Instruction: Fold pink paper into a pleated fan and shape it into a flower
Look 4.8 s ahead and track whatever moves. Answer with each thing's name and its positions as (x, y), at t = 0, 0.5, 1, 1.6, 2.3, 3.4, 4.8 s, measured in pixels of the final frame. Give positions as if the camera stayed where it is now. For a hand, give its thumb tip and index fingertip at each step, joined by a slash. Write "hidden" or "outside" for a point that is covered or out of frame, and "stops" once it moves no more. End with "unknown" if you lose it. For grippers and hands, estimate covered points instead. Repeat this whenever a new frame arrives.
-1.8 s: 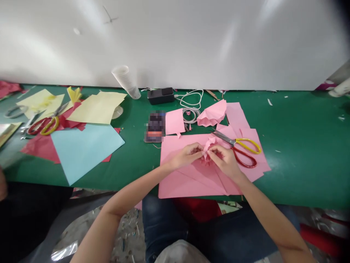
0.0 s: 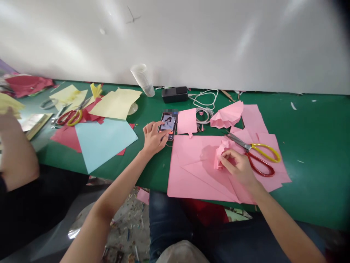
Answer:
left hand: (167, 134)/(170, 132) (167, 135)/(172, 131) (157, 129)/(161, 125) (159, 130)/(163, 125) (159, 131)/(162, 126) (156, 134)/(160, 130) (162, 136)/(162, 128)

